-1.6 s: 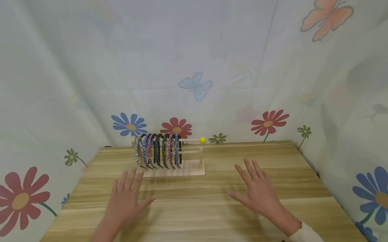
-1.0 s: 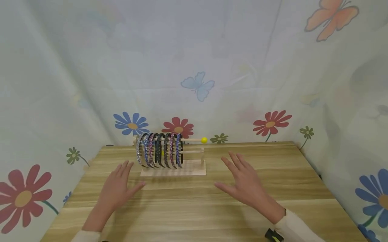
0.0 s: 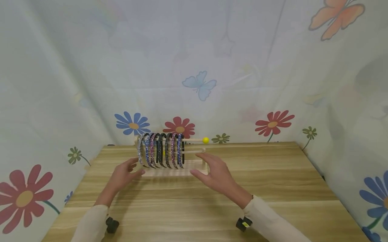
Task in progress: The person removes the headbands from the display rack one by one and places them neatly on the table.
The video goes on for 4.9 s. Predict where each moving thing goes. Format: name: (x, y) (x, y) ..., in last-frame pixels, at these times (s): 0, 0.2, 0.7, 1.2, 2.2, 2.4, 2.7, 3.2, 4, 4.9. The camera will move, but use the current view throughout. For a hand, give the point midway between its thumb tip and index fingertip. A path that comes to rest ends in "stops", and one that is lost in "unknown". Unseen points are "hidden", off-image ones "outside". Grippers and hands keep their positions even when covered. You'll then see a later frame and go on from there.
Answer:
blue rhinestone headband: (180, 149) (180, 149) (180, 149) (180, 149) (180, 148) (181, 148) (183, 146) (185, 142) (188, 135) (201, 129)
left hand: (140, 162) (142, 163) (145, 165) (146, 167) stops
right hand: (189, 161) (185, 159) (181, 158) (177, 157) (175, 156) (176, 156) (179, 155) (182, 153) (185, 148) (196, 142)

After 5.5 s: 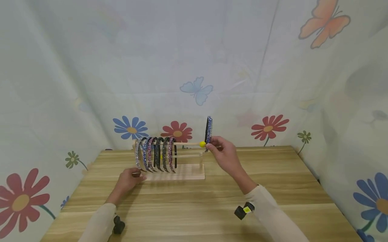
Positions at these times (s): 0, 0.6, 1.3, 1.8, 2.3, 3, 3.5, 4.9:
blue rhinestone headband: (209, 131) (225, 134) (249, 137) (262, 141) (271, 147) (281, 155) (284, 159) (284, 166)
right hand: (203, 143) (217, 142) (238, 144) (250, 147) (257, 151) (266, 158) (268, 160) (266, 163)

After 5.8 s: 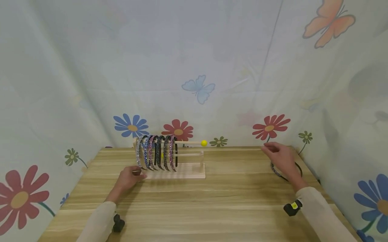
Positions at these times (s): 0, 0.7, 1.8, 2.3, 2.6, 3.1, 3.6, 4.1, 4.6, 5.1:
pink rhinestone headband: (172, 151) (172, 151) (172, 151) (172, 151) (172, 151) (172, 150) (173, 149) (178, 146) (184, 141) (187, 136)
right hand: (257, 145) (228, 143) (184, 156) (172, 158) (170, 159) (167, 158) (170, 159) (175, 156) (181, 154) (184, 150)

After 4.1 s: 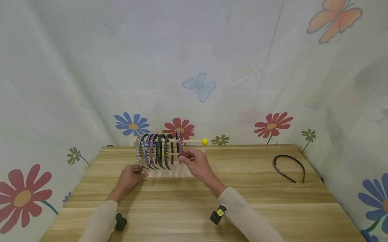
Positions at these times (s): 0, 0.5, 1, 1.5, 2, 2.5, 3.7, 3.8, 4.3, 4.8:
pink rhinestone headband: (179, 145) (185, 140) (188, 135) (195, 132) (204, 131) (214, 130) (239, 137) (241, 139) (249, 146) (253, 153)
right hand: (176, 155) (182, 153) (185, 149) (190, 145) (199, 144) (208, 142) (227, 147) (228, 148) (233, 152) (237, 156)

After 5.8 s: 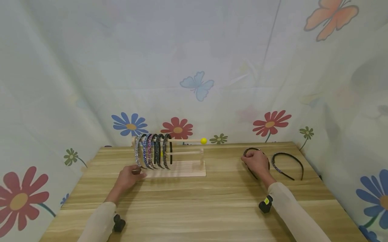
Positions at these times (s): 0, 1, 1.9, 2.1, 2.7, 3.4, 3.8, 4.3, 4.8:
right hand: (240, 159) (236, 160) (234, 146) (228, 144) (205, 145) (175, 155) (165, 157) (161, 157) (161, 157)

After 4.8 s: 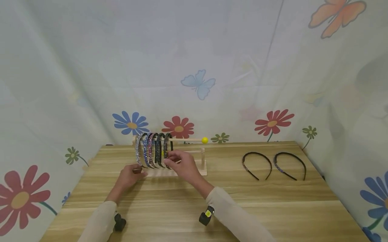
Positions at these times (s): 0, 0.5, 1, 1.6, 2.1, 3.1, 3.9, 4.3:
dark gray rhinestone headband: (167, 147) (173, 145) (176, 140) (179, 136) (184, 132) (200, 129) (213, 132) (218, 136)
right hand: (162, 157) (169, 155) (173, 152) (176, 149) (181, 147) (194, 140) (203, 139) (207, 143)

